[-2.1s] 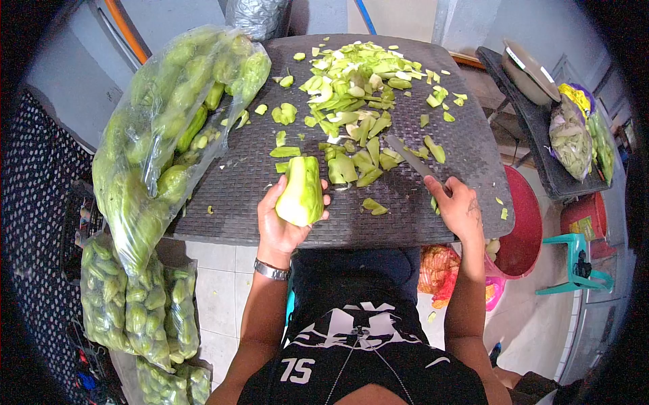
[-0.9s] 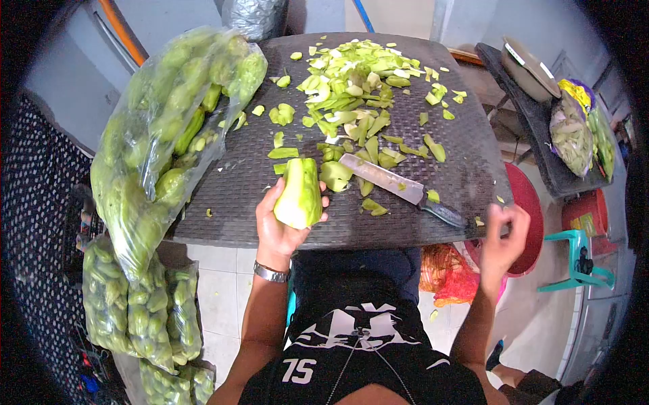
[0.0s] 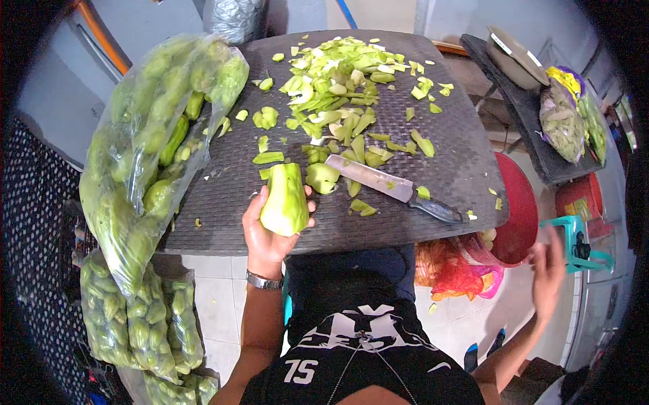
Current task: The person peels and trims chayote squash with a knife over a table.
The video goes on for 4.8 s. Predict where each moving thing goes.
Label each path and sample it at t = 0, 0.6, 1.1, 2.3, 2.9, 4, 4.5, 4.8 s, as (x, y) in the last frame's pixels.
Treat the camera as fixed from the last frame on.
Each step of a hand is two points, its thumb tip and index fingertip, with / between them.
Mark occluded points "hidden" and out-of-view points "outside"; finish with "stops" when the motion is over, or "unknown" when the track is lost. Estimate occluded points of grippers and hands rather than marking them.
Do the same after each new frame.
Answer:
peeled green chayote: (285, 200) (285, 201) (284, 200) (295, 199) (313, 181) (308, 193) (315, 185) (317, 190)
black-handled kitchen knife: (391, 186) (391, 186) (391, 186) (385, 182) (322, 203) (354, 163) (314, 214) (317, 198)
left hand: (259, 187)/(292, 175) (259, 186)/(292, 175) (258, 186)/(294, 175) (275, 192)/(304, 174) (288, 168)/(317, 162) (282, 176)/(318, 167) (286, 180)/(311, 168) (289, 182)/(313, 172)
right hand: (538, 246)/(542, 229) (522, 285)/(519, 277) (496, 311)/(495, 300) (410, 206)/(416, 173) (347, 232)/(357, 176) (379, 192)/(385, 168) (341, 236)/(343, 185) (351, 219)/(354, 177)

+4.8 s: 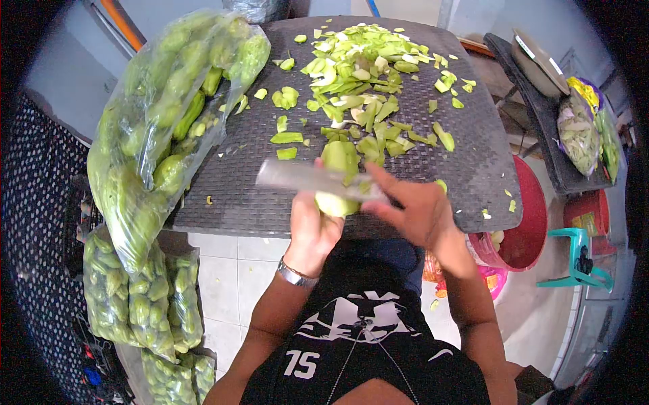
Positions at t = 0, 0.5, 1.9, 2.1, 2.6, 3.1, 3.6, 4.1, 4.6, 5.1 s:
peeled green chayote: (338, 174) (346, 173) (314, 180) (320, 169) (320, 185) (320, 166) (322, 169) (322, 165) (321, 174) (320, 154)
black-handled kitchen knife: (337, 182) (339, 198) (382, 137) (334, 194) (371, 145) (331, 194) (323, 205) (322, 201) (361, 130) (322, 190)
left hand: (309, 164)/(334, 155) (322, 163)/(345, 157) (283, 163)/(320, 156) (297, 159)/(318, 153) (297, 165)/(327, 160) (292, 156)/(317, 150) (298, 157)/(323, 151) (301, 154)/(326, 148) (299, 149)/(326, 147) (293, 144)/(326, 138)
right hand: (371, 206)/(376, 164) (368, 225)/(372, 177) (410, 167)/(418, 143) (362, 219)/(371, 174) (395, 171)/(403, 148) (358, 221)/(368, 176) (348, 230)/(355, 180) (346, 223)/(353, 172) (384, 158)/(389, 137) (346, 215)/(353, 165)

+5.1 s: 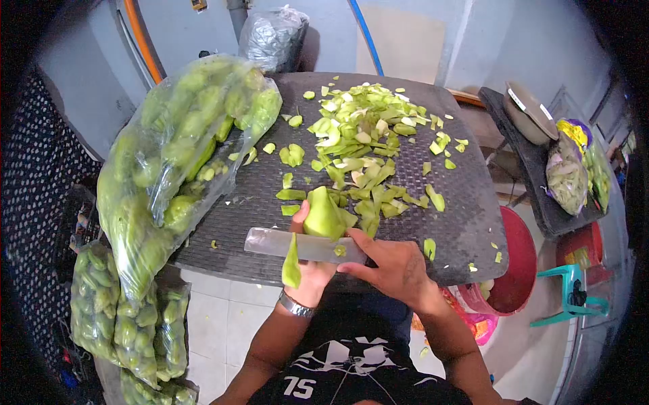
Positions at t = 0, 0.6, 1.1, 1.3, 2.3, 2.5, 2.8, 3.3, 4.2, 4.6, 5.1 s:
peeled green chayote: (323, 216) (319, 231) (320, 219) (319, 221) (318, 233) (320, 227) (319, 219) (320, 229) (315, 225) (318, 214) (322, 217)
black-handled kitchen knife: (324, 249) (352, 190) (315, 249) (316, 253) (374, 177) (343, 215) (320, 252) (354, 199) (342, 217) (315, 249) (317, 247)
left hand: (301, 205)/(330, 201) (299, 210)/(325, 205) (297, 210)/(323, 203) (295, 209)/(323, 204) (297, 212)/(327, 209) (296, 210)/(323, 205) (301, 208)/(332, 207) (298, 212)/(331, 209) (291, 204)/(313, 199) (296, 206)/(323, 203) (303, 207)/(329, 205)
right hand: (344, 272)/(353, 228) (379, 217)/(386, 199) (342, 270)/(351, 231) (343, 269)/(351, 230) (394, 203)/(404, 188) (364, 243)/(375, 210) (340, 275)/(352, 234) (379, 228)/(388, 205) (364, 243)/(375, 224) (335, 271)/(347, 231) (335, 269)/(350, 227)

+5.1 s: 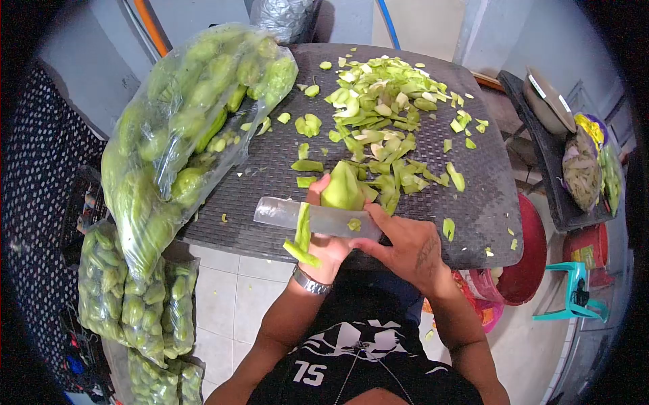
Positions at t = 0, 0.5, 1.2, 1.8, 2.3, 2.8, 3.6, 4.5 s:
peeled green chayote: (342, 189) (343, 187) (342, 186) (332, 196) (324, 202) stops
black-handled kitchen knife: (337, 222) (349, 212) (345, 214) (405, 180) (407, 186) stops
left hand: (322, 179)/(349, 177) (314, 177)/(339, 170) (318, 176)/(339, 171) (312, 176)/(341, 175) (300, 185)/(334, 181) stops
right hand: (355, 246)/(371, 201) (370, 235)/(384, 200) (367, 238)/(381, 205) (411, 206)/(431, 173) (424, 224)/(442, 195) (441, 237)/(457, 221) (529, 381)/(504, 394) (537, 342)/(526, 350)

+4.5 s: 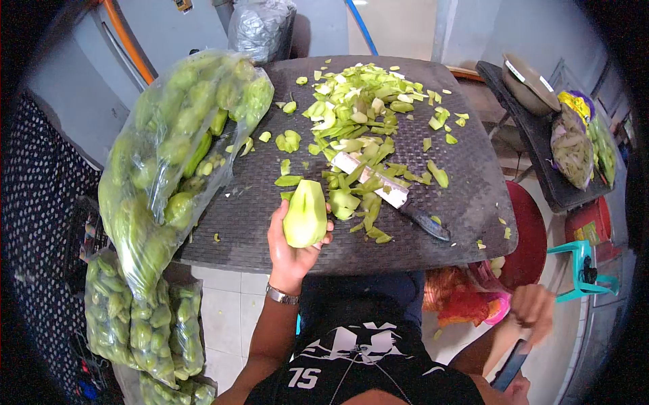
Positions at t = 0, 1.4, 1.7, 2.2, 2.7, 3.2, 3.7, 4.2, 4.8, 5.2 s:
peeled green chayote: (305, 215) (304, 213) (304, 214) (306, 213) (323, 208) (337, 204) (333, 226) (324, 221) (397, 214) (487, 186)
black-handled kitchen knife: (389, 191) (389, 191) (389, 191) (388, 190) (391, 173) (336, 234) (354, 202) stops
left hand: (281, 201)/(314, 192) (283, 211)/(312, 193) (283, 210)/(312, 194) (283, 205)/(315, 194) (330, 222)/(326, 191) (352, 247)/(330, 174) (352, 260)/(333, 185) (336, 238)/(327, 207) (379, 225)/(378, 204) (326, 224)/(323, 209)
right hand: (538, 330)/(527, 339) (585, 258)/(541, 354) (549, 257)/(515, 299) (409, 215)/(416, 193) (392, 206)/(386, 197) (354, 255)/(380, 222) (378, 219)/(399, 198) (374, 223)/(387, 191) (381, 227)/(402, 187) (478, 199)/(492, 165)

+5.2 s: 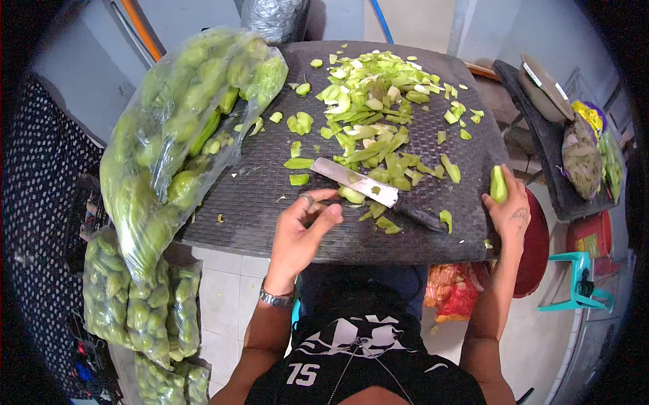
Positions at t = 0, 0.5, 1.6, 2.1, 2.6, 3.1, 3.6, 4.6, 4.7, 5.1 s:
peeled green chayote: (499, 185) (498, 188) (440, 183) (335, 200) (345, 193) (353, 202) (346, 197) (380, 264) (387, 263) (334, 203)
black-handled kitchen knife: (375, 190) (375, 190) (375, 190) (373, 188) (408, 170) (370, 198) (375, 189) (415, 193) (412, 198) (427, 203)
left hand: (337, 211)/(334, 195) (291, 184)/(280, 174) (358, 195)/(356, 162) (312, 171)/(339, 173) (317, 162)/(350, 164) (340, 166)/(361, 162) (330, 164)/(346, 159) (394, 279)/(404, 202) (397, 279)/(407, 200) (329, 187)/(334, 156)
right hand: (490, 198)/(506, 166) (493, 199)/(514, 172) (430, 188)/(437, 164) (398, 218)/(407, 188) (402, 215)/(401, 192) (400, 213)/(402, 190) (404, 195)/(403, 208) (424, 212)/(444, 187) (427, 219)/(444, 191) (434, 227)/(449, 214)

